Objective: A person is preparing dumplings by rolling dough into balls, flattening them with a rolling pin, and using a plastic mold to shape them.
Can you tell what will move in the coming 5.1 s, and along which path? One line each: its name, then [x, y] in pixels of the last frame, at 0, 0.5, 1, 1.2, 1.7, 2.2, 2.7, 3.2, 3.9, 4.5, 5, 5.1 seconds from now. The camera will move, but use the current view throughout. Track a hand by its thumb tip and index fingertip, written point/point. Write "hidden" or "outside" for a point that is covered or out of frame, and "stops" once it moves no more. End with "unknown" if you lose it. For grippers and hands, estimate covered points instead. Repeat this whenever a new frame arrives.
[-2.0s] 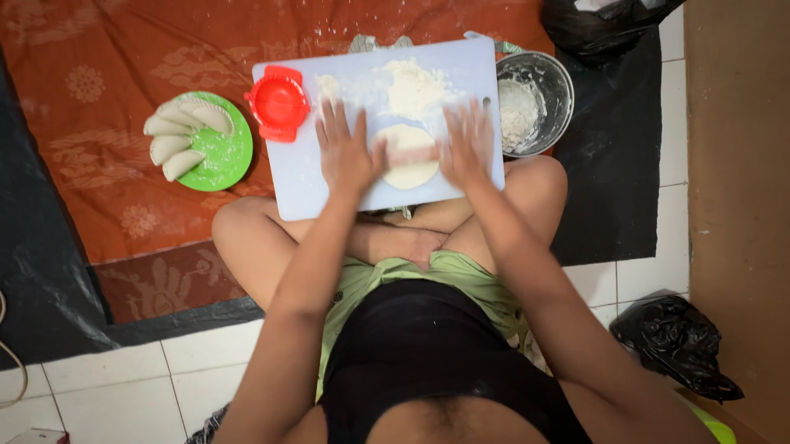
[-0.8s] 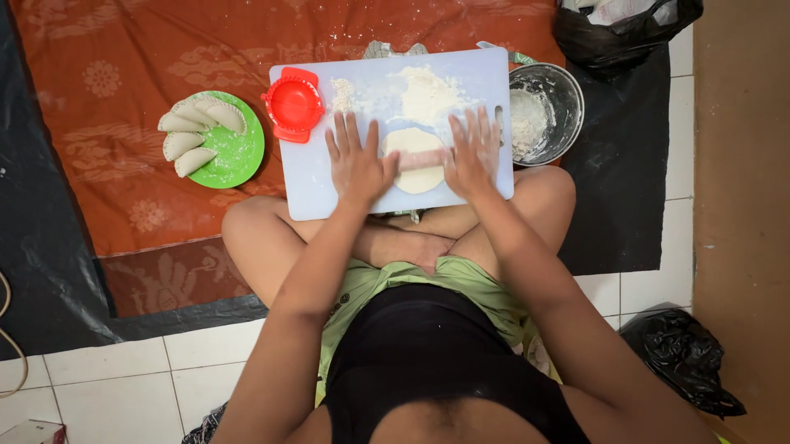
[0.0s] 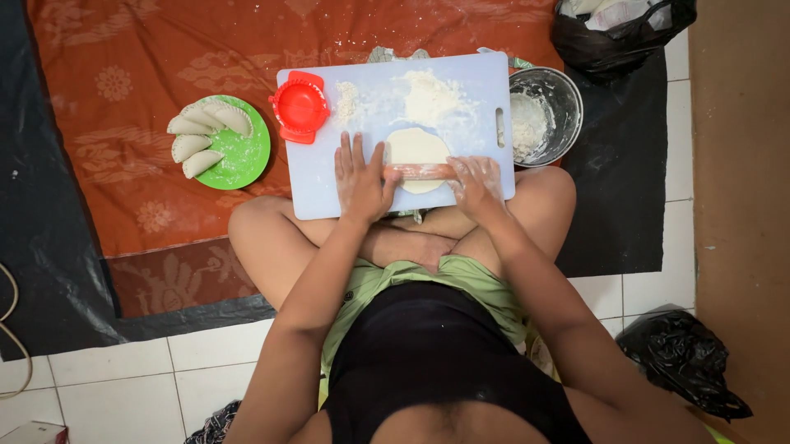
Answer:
wooden rolling pin: [422, 171] [423, 94] stops
flat round dough wrapper: [417, 160] [416, 158] [420, 155] [428, 161] [443, 161] [480, 176] [409, 171] [398, 195] [394, 164] [399, 160] stops
red plastic dumpling mold: [300, 107] [300, 107] [300, 107] [300, 107] [301, 100] [364, 149] [390, 154] [399, 162] [400, 155] [394, 169] stops
left hand: [401, 172]/[382, 144] [413, 166]/[388, 138] [402, 136]/[397, 131] [434, 161]/[436, 149] [290, 105]/[257, 103] [342, 157]/[337, 154] [365, 156]/[392, 155] [377, 175]/[393, 173] [382, 161]/[375, 150] [380, 166]/[367, 156] stops
right hand: [448, 182]/[447, 158] [453, 120]/[459, 101] [445, 168]/[454, 150] [484, 165]/[457, 164] [503, 140]/[457, 128] [535, 162]/[500, 145] [451, 153]/[419, 139] [419, 199]/[430, 178] [416, 164]/[422, 149] [420, 164]/[431, 146] [398, 169]/[407, 147] [413, 153]/[428, 118]

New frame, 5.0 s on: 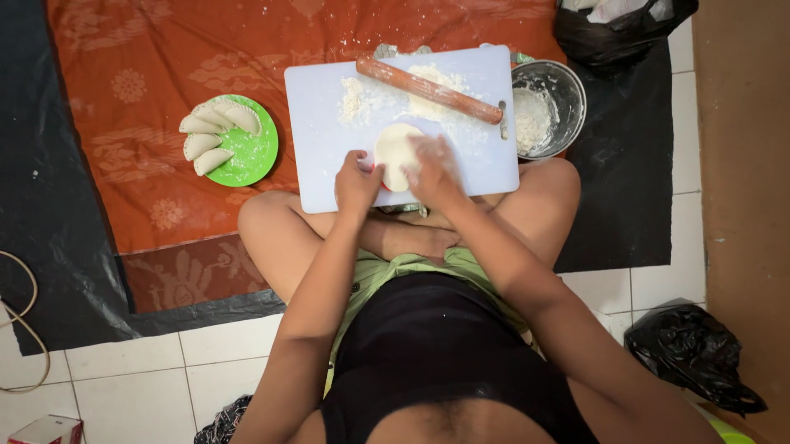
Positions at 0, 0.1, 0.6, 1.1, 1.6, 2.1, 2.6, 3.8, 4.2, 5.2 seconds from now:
flat round dough wrapper: [400, 155] [404, 156] [399, 155] [402, 157] [397, 156] [406, 171] [413, 180] [413, 186] [408, 181] [408, 176]
red plastic dumpling mold: [395, 163] [396, 161] [402, 150] [401, 152] [396, 150] [401, 157] [406, 164] [411, 172] [406, 169] [405, 164]
left hand: [382, 168]/[366, 157] [386, 168]/[364, 152] [383, 162]/[360, 142] [381, 157]/[357, 137] [384, 166]/[361, 143] [399, 164]/[391, 154] [407, 169]/[396, 158] [403, 175]/[391, 170] [399, 168]/[386, 164] [397, 175]/[387, 162]
right hand: [401, 167]/[410, 144] [416, 150]/[431, 115] [415, 153]/[418, 123] [417, 164]/[428, 127] [410, 160]/[422, 125] [409, 161]/[407, 130] [416, 166]/[418, 144] [420, 181]/[435, 144] [416, 180]/[430, 141] [415, 180]/[434, 131]

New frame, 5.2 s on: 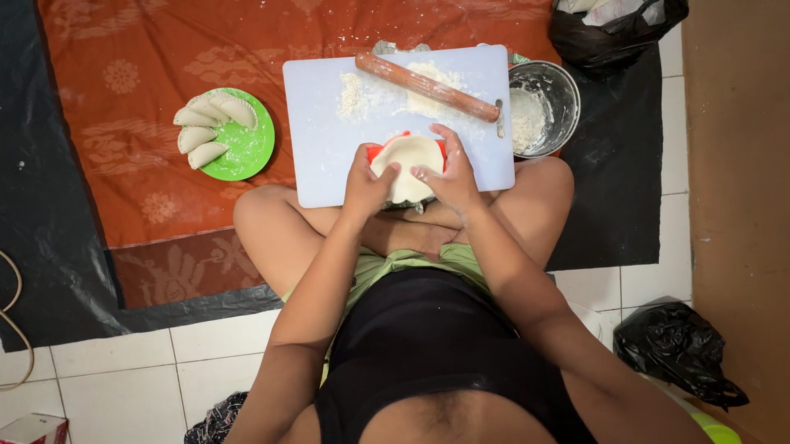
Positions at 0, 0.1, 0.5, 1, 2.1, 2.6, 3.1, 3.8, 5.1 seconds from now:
flat round dough wrapper: [409, 168] [412, 176] [408, 177] [400, 177] [398, 163] [406, 170] [411, 177] [408, 173] [416, 183]
left hand: [398, 166]/[388, 153] [401, 171]/[393, 156] [405, 173]/[394, 152] [394, 156]/[377, 152] [395, 168]/[373, 143] [406, 187]/[386, 156] [406, 182]/[392, 158] [398, 160]/[373, 147] [405, 168]/[400, 159]
right hand: [416, 171]/[435, 123] [415, 165]/[432, 128] [406, 163]/[433, 122] [407, 171]/[424, 132] [406, 180]/[420, 137] [411, 178]/[423, 143] [411, 158]/[423, 157] [416, 170]/[423, 142] [418, 166]/[429, 157]

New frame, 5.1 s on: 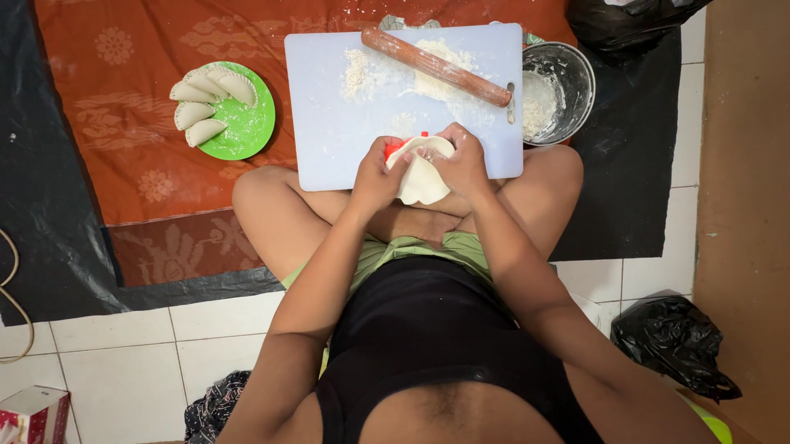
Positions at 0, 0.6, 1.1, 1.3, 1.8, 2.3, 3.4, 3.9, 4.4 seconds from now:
flat round dough wrapper: [421, 169] [412, 170] [405, 151] [408, 152] [416, 155] [427, 149] [423, 144] [412, 116] [415, 128]
red plastic dumpling mold: [415, 154] [409, 152] [404, 141] [407, 141] [412, 150] [423, 160] [418, 150] [390, 118] [390, 116]
left hand: [410, 153]/[405, 144] [409, 148]/[396, 142] [394, 143]/[379, 131] [401, 156]/[381, 126] [364, 152]/[377, 137] [444, 181]/[415, 137] [425, 161]/[415, 144] [392, 124]/[369, 111] [382, 113]/[369, 105]
right hand: [423, 151]/[435, 143] [419, 156]/[432, 129] [415, 163]/[449, 113] [419, 164]/[453, 107] [441, 148]/[457, 104] [468, 142]/[428, 130] [418, 155]/[424, 125] [434, 129]/[437, 119] [410, 150]/[419, 107]

